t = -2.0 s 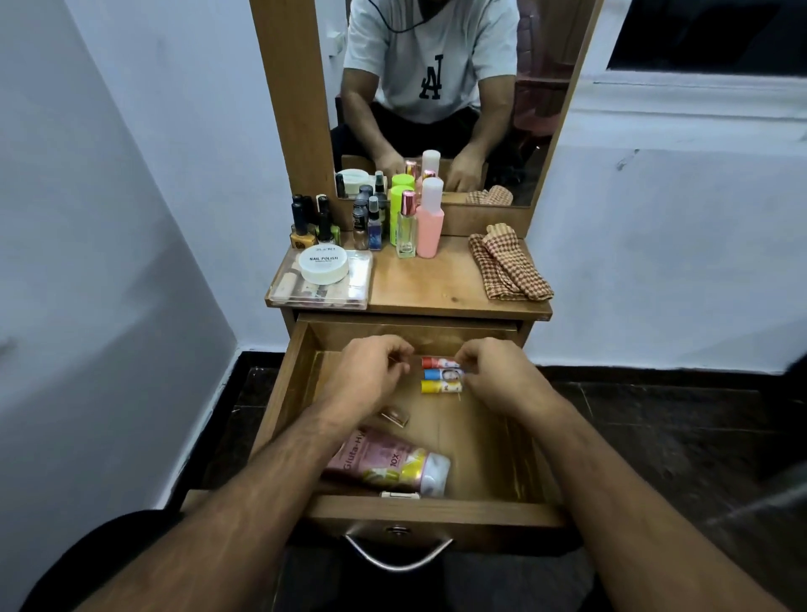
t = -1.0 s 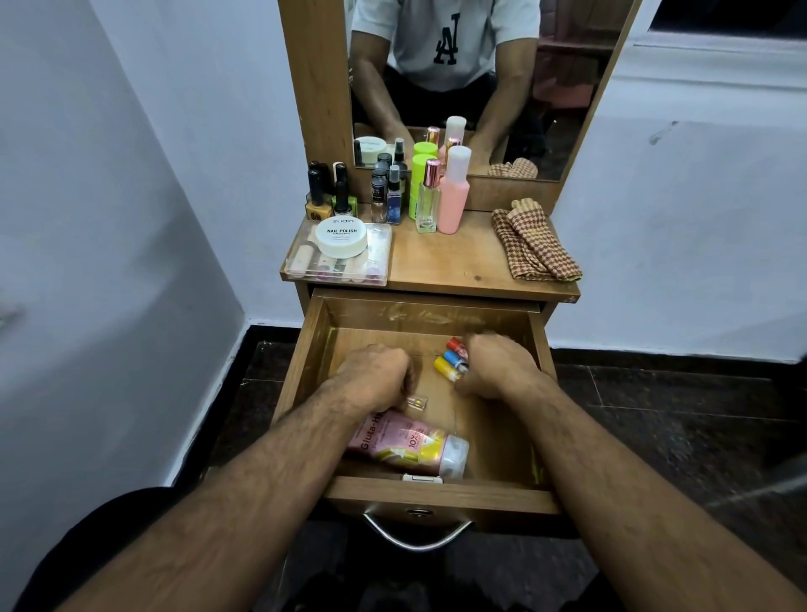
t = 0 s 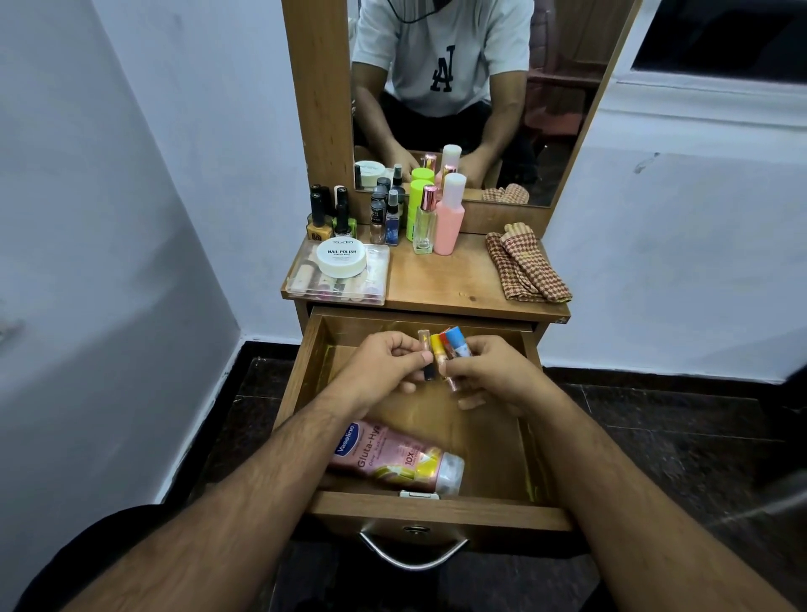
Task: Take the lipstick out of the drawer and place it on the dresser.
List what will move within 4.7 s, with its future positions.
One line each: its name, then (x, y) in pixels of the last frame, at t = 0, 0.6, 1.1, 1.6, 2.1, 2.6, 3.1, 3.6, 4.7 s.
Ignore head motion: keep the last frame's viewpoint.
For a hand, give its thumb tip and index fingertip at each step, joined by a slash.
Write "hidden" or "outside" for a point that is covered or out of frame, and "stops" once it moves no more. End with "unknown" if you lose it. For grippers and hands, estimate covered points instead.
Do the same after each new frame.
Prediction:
yellow-capped lip balm: (441, 355) (450, 311) (466, 236) (461, 243) stops
red-capped lip balm: (448, 343) (466, 304) (477, 229) (483, 227) (470, 250) (473, 242) stops
blue-capped lip balm: (460, 346) (487, 336) (489, 235) (490, 232) (490, 228) (485, 243) (493, 283) (485, 255) (488, 251)
lipstick with clear cap and black base: (427, 356) (436, 311) (441, 297) (434, 295) (433, 297) (434, 298) (435, 297) (468, 275) (456, 269)
left hand: (429, 356)/(429, 353) (437, 309)/(439, 305) (443, 297)/(443, 292) (437, 296)/(436, 290) (436, 298)/(435, 293) (435, 298)/(434, 292) (436, 296)/(436, 293) (475, 258)/(465, 272) (460, 254)/(451, 271)
right hand: (436, 369)/(439, 360) (447, 311)/(446, 316) (460, 246)/(473, 255) (472, 238)/(474, 253) (474, 228)/(482, 249) (455, 257)/(475, 243) (479, 265)/(470, 263) (468, 257)/(494, 260) (483, 264)/(490, 264)

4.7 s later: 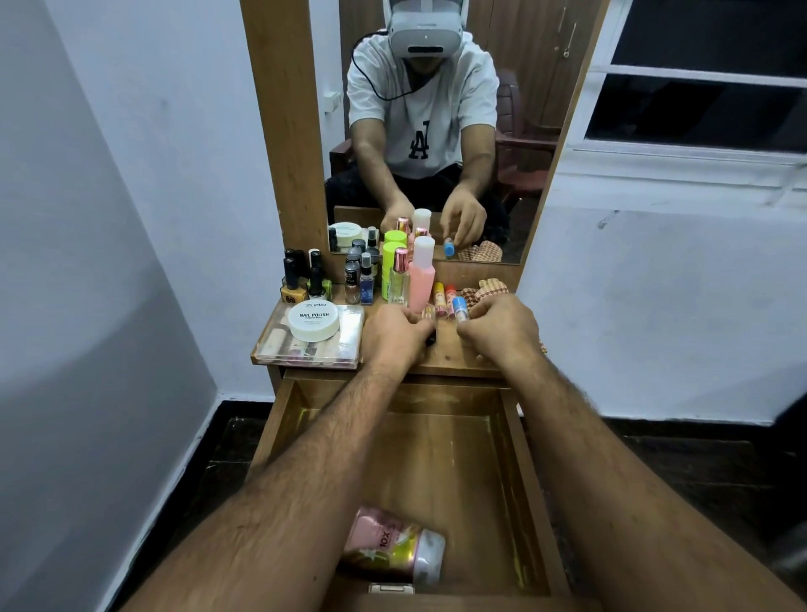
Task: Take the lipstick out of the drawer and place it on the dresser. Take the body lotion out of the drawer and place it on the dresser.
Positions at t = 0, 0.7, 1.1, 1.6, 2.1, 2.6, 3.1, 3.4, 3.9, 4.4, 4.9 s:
lipstick with clear cap and black base: (430, 328) (428, 327) (427, 327) (427, 326) (429, 332) (475, 290) (485, 297) (476, 296) (470, 307) stops
pink Vaseline lotion tube: (383, 545) (383, 545) (383, 545) (383, 545) (383, 545) (383, 545) (383, 545) (383, 545) (383, 545) (383, 545) (365, 537)
left hand: (434, 312)/(426, 329) (429, 312)/(423, 327) (430, 311)/(423, 329) (428, 311)/(425, 328) (427, 320)/(434, 324) (424, 322)/(431, 326) (425, 323)/(430, 327) (425, 324)/(428, 329) (424, 323)/(427, 328) (429, 402)/(437, 390) (345, 497)/(352, 468)
right hand: (457, 322)/(464, 322) (457, 305)/(461, 302) (466, 311)/(462, 302) (464, 302)/(463, 298) (429, 331)/(434, 328) (473, 294)/(478, 291) (488, 303)/(496, 301) (474, 293)/(481, 299) (480, 301)/(473, 301) (440, 385)/(436, 379) (391, 568)/(400, 529)

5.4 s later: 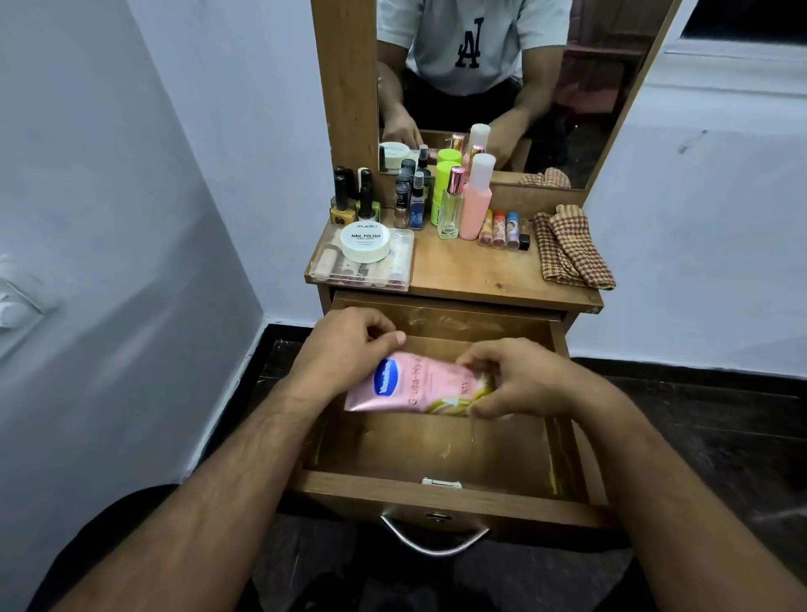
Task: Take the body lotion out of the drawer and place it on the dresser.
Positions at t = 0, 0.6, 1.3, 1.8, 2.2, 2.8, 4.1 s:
pink Vaseline lotion tube: (424, 385) (472, 235) (474, 239) (473, 243) stops
left hand: (405, 331)/(396, 329) (412, 235)/(391, 210) (428, 256)/(415, 223) (447, 264)/(439, 244) (430, 262)/(426, 252) (397, 270)/(390, 264) (535, 299)/(537, 278)
right hand: (468, 412)/(450, 369) (510, 268)/(530, 229) (517, 268)/(525, 227) (520, 264)/(528, 223) (525, 261)/(529, 223) (526, 262)/(529, 228) (622, 256)/(629, 249)

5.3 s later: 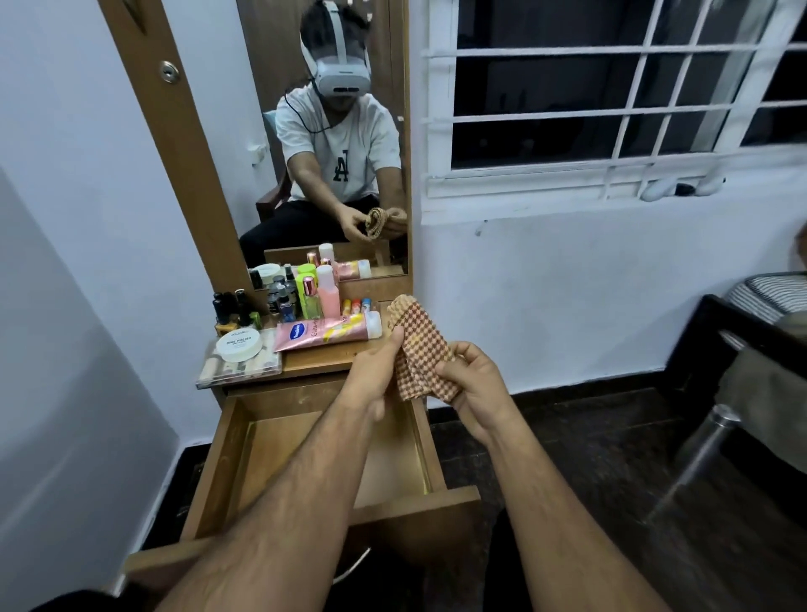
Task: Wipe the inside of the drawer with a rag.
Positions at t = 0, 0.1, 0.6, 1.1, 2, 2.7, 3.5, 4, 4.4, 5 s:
red checkered rag: (420, 351) (410, 371) (365, 409) (365, 424) (330, 438) (240, 494) (230, 498) (228, 499) (243, 491) (260, 499)
left hand: (404, 331)/(415, 346) (399, 348)/(409, 359) (358, 393)/(357, 393) (340, 407)/(344, 403) (290, 417)/(290, 405) (168, 418)/(229, 439) (175, 418)/(231, 440) (180, 449)/(214, 445) (206, 461)/(214, 443) (173, 451)/(196, 453)
right hand: (433, 369)/(438, 354) (422, 395)/(427, 372) (347, 437)/(373, 402) (386, 413)/(370, 414) (313, 439)/(328, 417) (232, 493)/(244, 468) (228, 504)/(230, 479) (227, 520)/(221, 494) (233, 485)/(232, 466) (253, 511)/(235, 487)

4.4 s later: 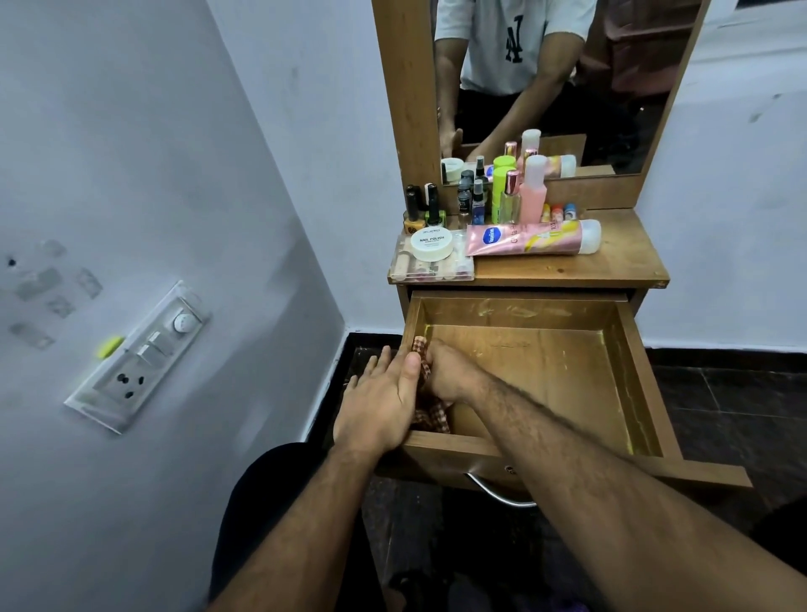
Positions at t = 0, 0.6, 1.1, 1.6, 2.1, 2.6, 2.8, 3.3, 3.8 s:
red checkered rag: (426, 389) (444, 400) (427, 421) (516, 422) (531, 430) (525, 426) (516, 426) (663, 435) (596, 393)
left hand: (414, 357)/(408, 339) (382, 341)/(390, 345) (399, 349)/(406, 342) (468, 385)/(451, 361) (472, 398)/(451, 366) stops
right hand: (419, 381)/(417, 364) (440, 410)/(421, 383) (450, 414)/(438, 419) (539, 415)/(501, 425) (555, 422)/(527, 443) (558, 422)/(546, 443) (552, 427)/(524, 446) (619, 431)/(610, 435) (595, 388)/(603, 375)

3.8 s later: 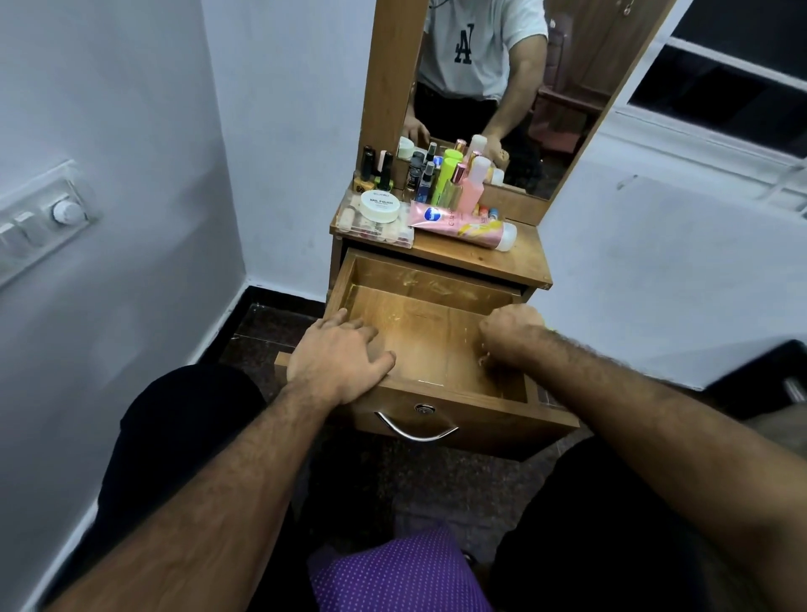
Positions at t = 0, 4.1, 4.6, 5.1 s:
red checkered rag: (489, 360) hidden hidden (404, 295)
left hand: (395, 349)/(376, 323) (390, 336)/(374, 308) (387, 336)/(376, 309) (382, 334)/(375, 306)

